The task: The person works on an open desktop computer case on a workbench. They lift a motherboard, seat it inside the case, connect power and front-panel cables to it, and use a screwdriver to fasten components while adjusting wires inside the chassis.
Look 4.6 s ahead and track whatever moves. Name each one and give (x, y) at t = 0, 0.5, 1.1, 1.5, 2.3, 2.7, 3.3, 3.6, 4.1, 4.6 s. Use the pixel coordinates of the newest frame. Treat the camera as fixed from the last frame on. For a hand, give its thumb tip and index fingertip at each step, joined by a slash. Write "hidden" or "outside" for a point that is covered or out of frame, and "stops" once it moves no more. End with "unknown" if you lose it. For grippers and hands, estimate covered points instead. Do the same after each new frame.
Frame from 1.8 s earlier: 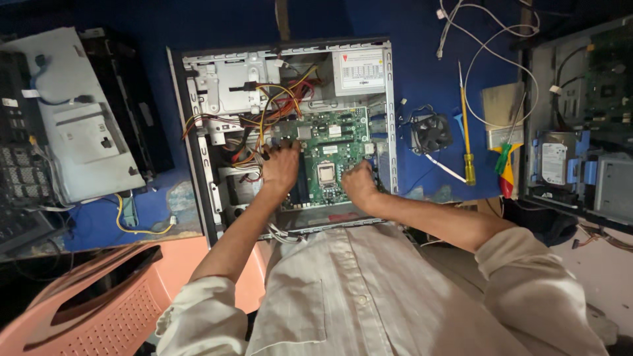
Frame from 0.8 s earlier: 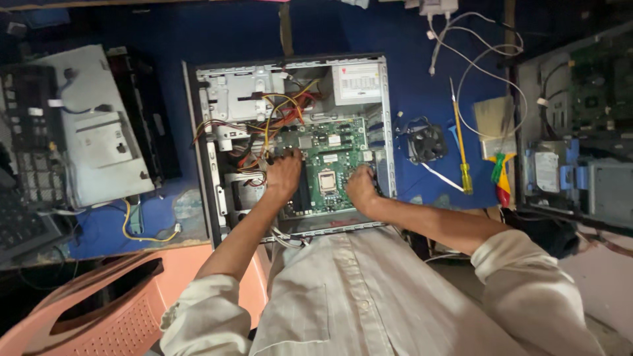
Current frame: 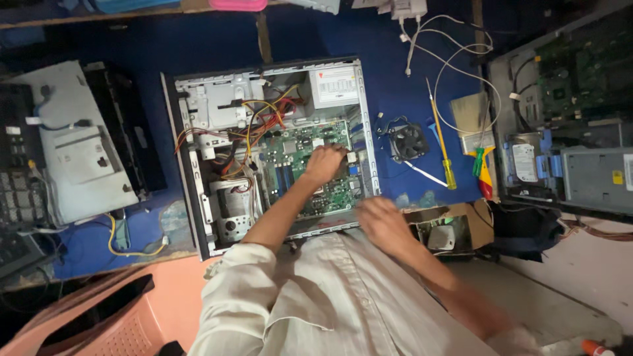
black CPU cooling fan: (408, 142) (408, 142) (408, 142) (408, 142) (408, 142) (408, 142) (413, 128) (422, 110) (427, 113) (427, 113)
left hand: (345, 163)/(347, 150) (351, 162)/(351, 152) (350, 164)/(351, 152) (351, 162)/(352, 148) (352, 197)/(345, 156) (353, 188)/(342, 148) (356, 189)/(342, 148) (355, 188)/(342, 148) (356, 188)/(343, 148) (351, 184)/(344, 147)
right hand: (363, 219)/(360, 211) (341, 191)/(343, 189) (343, 185)/(345, 183) (348, 187)/(350, 187) (362, 210)/(366, 196) (371, 201)/(374, 185) (397, 142)/(429, 112) (406, 125)/(441, 93) (413, 158)/(417, 151) (406, 143)/(409, 139)

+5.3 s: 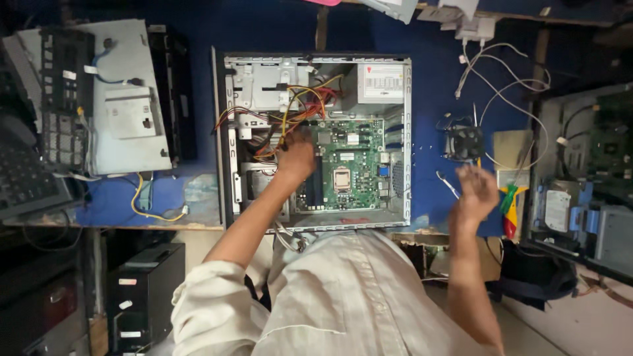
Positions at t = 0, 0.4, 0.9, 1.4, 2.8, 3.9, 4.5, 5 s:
right hand: (461, 174)/(472, 170) (356, 159)/(346, 152) (344, 135)/(341, 129) (345, 134)/(339, 123) (317, 115)/(323, 107) (323, 130)/(321, 125) (324, 129)/(319, 121) (331, 170)/(334, 156)

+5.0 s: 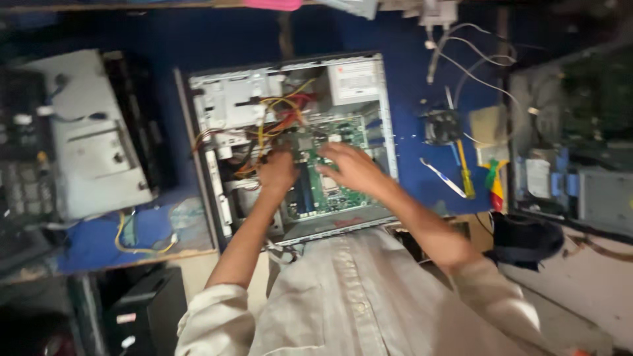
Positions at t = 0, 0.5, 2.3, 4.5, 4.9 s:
green-handled screwdriver: (493, 168) (493, 168) (377, 151) (320, 123) (323, 125)
left hand: (295, 172)/(285, 148) (288, 166)/(282, 148) (332, 178)/(333, 165) unknown
right hand: (322, 171)/(322, 156) (454, 193)/(457, 196) (380, 150)/(384, 140) (318, 127)/(322, 117) (314, 136)/(317, 124)

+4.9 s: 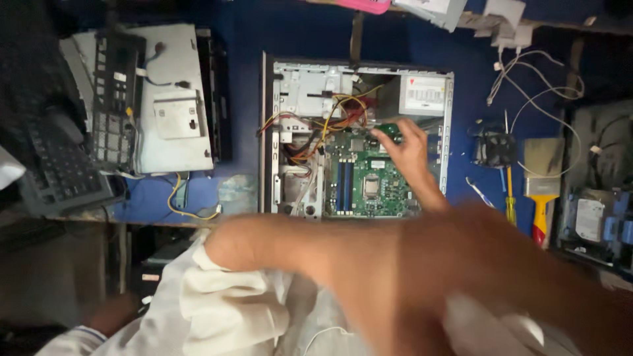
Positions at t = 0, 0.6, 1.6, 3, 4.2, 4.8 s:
green-handled screwdriver: (388, 132) (378, 118) (376, 119) (364, 137) (367, 183) (362, 200)
left hand: (532, 327)/(602, 328) (369, 135)/(374, 117) (375, 130)/(374, 112) (368, 143)/(371, 127) (353, 191)/(351, 185) (347, 212)/(345, 204)
right hand: (375, 141)/(381, 130) (373, 135)/(386, 112) (377, 127)/(390, 116) (501, 135)/(508, 129) (441, 168)/(442, 161) (466, 233)/(461, 222)

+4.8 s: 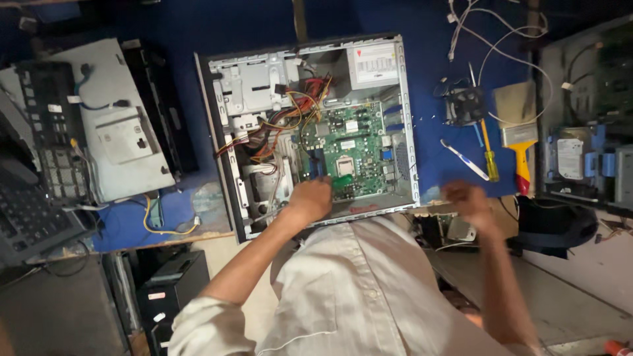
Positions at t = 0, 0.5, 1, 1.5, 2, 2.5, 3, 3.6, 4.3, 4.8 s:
green-handled screwdriver: (339, 182) (340, 169) (323, 161) (325, 166) (327, 152) (328, 142) (327, 140) (327, 136) (327, 135) (322, 137)
left hand: (326, 196)/(324, 188) (328, 171)/(324, 160) (318, 171)/(309, 163) (317, 171)/(313, 170) (317, 161)/(315, 163) (318, 155)/(316, 153) (317, 152)/(315, 150) stops
right hand: (450, 194)/(444, 184) (381, 136)/(380, 131) (333, 135)/(331, 131) (332, 119)/(328, 109) (331, 117)/(326, 108) (346, 187)/(339, 186) (350, 196)/(344, 197) (323, 205)/(321, 204) (320, 204)/(324, 202) (316, 207)/(317, 204)

